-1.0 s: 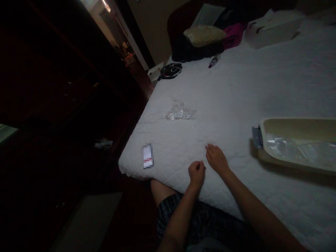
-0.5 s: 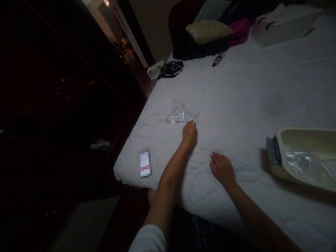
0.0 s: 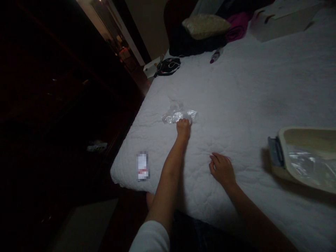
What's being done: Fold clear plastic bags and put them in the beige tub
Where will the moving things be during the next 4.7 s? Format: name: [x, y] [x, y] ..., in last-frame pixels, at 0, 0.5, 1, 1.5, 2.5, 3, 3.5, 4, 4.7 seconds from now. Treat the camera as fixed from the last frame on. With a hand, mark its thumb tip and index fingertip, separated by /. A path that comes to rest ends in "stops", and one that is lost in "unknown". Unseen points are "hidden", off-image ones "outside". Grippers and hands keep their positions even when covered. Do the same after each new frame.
clear plastic bag: [184, 116] [203, 156] [207, 160] [213, 174] [213, 176] [213, 198] [209, 189] [216, 192] [219, 187]
left hand: [188, 123]/[189, 124] [196, 149]/[201, 158] [208, 167]/[205, 165] [198, 166]/[201, 166] [187, 159]/[200, 166] [206, 174]/[207, 172] [193, 163]/[195, 165] [197, 166]/[199, 166] [196, 161]/[202, 160]
right hand: [212, 162]/[210, 157] [212, 162]/[210, 157] [211, 164]/[212, 154] [221, 166]/[222, 163] [229, 163]/[226, 158] [214, 169]/[216, 169] [223, 168]/[216, 163] [222, 167]/[217, 163] [229, 166]/[231, 158]

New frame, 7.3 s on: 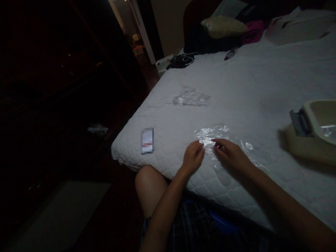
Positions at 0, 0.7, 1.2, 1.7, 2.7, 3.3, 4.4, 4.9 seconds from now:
left hand: [204, 150]/[205, 145] [202, 153]/[206, 150] [208, 157]/[211, 154] [209, 162]/[213, 155] [210, 162]/[213, 158] [214, 162]/[216, 159] [219, 170]/[221, 163] [219, 170]/[221, 163]
right hand: [215, 148]/[211, 142] [216, 146]/[212, 147] [230, 163]/[222, 160] [228, 170]/[217, 166] [219, 148]/[225, 149] [227, 148]/[224, 146] [237, 168]/[230, 164] [230, 154]/[233, 149]

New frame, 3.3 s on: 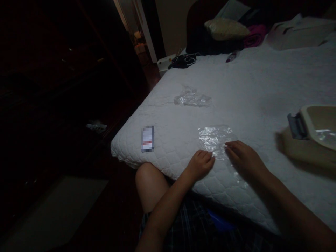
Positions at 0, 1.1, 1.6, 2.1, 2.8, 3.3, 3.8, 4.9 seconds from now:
left hand: [213, 162]/[215, 159] [218, 169]/[220, 162] [218, 170]/[220, 163] [218, 170]/[220, 164] [221, 172]/[223, 162] [225, 170]/[226, 159] [227, 171]/[229, 162] [227, 172]/[231, 160]
right hand: [227, 149]/[223, 146] [235, 168]/[228, 164] [229, 155]/[232, 150] [226, 155]/[220, 154] [254, 167]/[247, 161] [249, 173]/[238, 168] [238, 156]/[234, 149] [260, 157]/[256, 152]

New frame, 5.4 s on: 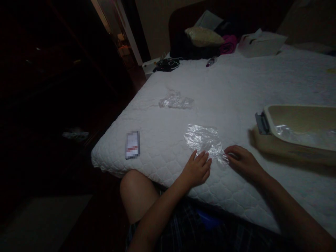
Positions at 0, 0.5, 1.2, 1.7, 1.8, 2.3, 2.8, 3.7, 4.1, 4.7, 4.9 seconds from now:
left hand: [210, 171]/[212, 161] [209, 171]/[212, 161] [210, 173]/[209, 161] [184, 132]/[185, 138] [187, 131]/[186, 137] [190, 135]/[190, 134] [190, 137]/[190, 135] [191, 140]/[191, 133] [182, 134]/[183, 138] [193, 143]/[190, 144] [193, 143]/[190, 141]
right hand: [225, 156]/[225, 155] [213, 153]/[216, 153] [226, 148]/[225, 148] [222, 134]/[220, 138] [220, 135]/[218, 137] [218, 136]/[216, 135] [216, 137]/[215, 135] [217, 137]/[216, 136] [224, 134]/[223, 137] [220, 143]/[222, 147] [220, 143]/[221, 144]

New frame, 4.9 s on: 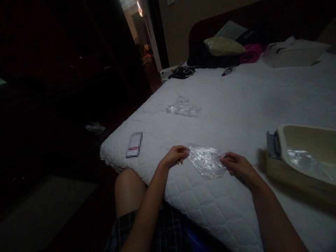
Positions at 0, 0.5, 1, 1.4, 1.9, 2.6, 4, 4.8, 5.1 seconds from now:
clear plastic bag: [206, 161] [206, 162] [205, 161] [204, 161] [204, 162] [203, 162] [207, 169] [202, 170] [204, 169]
left hand: [191, 153]/[189, 150] [190, 155]/[188, 151] [186, 152]/[189, 148] [190, 154]/[188, 151] [190, 155]/[188, 151] [188, 157]/[189, 154] [190, 170]/[196, 162] [196, 190]/[201, 176] [196, 191]/[201, 174]
right hand: [220, 158]/[222, 159] [220, 160]/[220, 158] [219, 159]/[219, 156] [219, 159]/[219, 155] [217, 160]/[218, 157] [221, 164]/[219, 162] [203, 185]/[203, 167] [219, 166]/[209, 159] [228, 158]/[216, 159]

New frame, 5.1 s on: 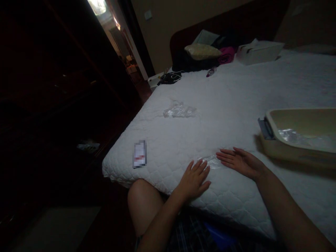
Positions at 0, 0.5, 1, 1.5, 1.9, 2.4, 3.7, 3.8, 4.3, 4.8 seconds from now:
clear plastic bag: [213, 162] [212, 164] [210, 160] [215, 172] [216, 171] [212, 172] [209, 160] [209, 160] [208, 160] [208, 164]
left hand: [210, 184]/[211, 168] [209, 184]/[209, 171] [213, 185]/[211, 172] [209, 184]/[213, 179] [207, 176]/[210, 171] [207, 176]/[209, 171] [207, 167]/[208, 171] [206, 166]/[207, 171] [206, 163]/[206, 169] [204, 164]/[206, 169]
right hand: [231, 148]/[221, 151] [224, 142]/[219, 142] [226, 148]/[217, 151] [220, 152]/[214, 154] [226, 156]/[225, 154] [223, 175]/[214, 173] [217, 165]/[218, 164] [216, 164]/[219, 164] [216, 163]/[218, 164] [206, 149]/[201, 155]

